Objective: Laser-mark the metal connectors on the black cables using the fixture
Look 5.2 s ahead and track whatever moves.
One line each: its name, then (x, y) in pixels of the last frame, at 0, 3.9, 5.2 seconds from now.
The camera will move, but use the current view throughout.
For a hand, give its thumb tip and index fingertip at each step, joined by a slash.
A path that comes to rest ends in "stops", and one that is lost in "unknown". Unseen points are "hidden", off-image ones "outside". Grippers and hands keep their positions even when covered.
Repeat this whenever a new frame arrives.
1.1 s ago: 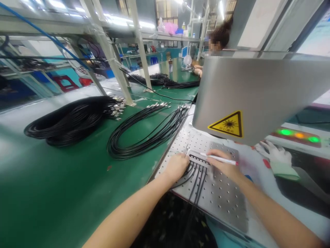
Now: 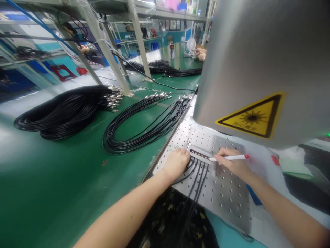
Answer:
white marker pen with red end: (230, 158) (257, 179) (257, 179)
small bunch of black cables: (195, 183) (195, 183) (180, 186)
right hand: (218, 156)/(223, 163) (278, 194)/(273, 188) (209, 160)/(207, 148)

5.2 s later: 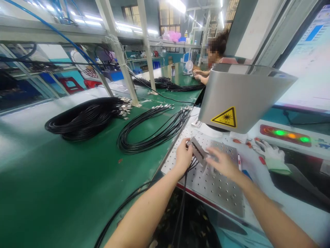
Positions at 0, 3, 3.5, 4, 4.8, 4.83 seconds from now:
grooved metal fixture base: (197, 153) (200, 159) stops
small bunch of black cables: (185, 180) (194, 176) (194, 176) (194, 176) (190, 182) (189, 181)
right hand: (207, 157)/(205, 148) (255, 181)/(249, 176) (256, 181)/(251, 177) (257, 181)/(252, 177) (209, 165)/(211, 158) (207, 166)/(210, 158)

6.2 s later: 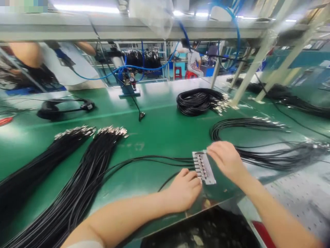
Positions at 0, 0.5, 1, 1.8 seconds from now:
slotted metal fixture cover: (205, 167) (195, 143) (198, 144) (198, 144)
small bunch of black cables: (152, 162) (158, 161) (178, 172) (180, 173)
left hand: (198, 192)/(199, 188) (199, 192)/(202, 189) (182, 166)/(183, 158) (195, 166)/(186, 167)
right hand: (209, 151)/(207, 151) (194, 136)/(194, 134) (207, 193)/(203, 154) (205, 190)/(202, 152)

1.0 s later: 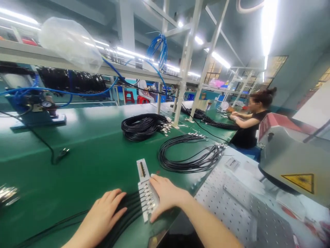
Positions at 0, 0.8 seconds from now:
left hand: (124, 205)/(127, 194) (137, 198)/(128, 204)

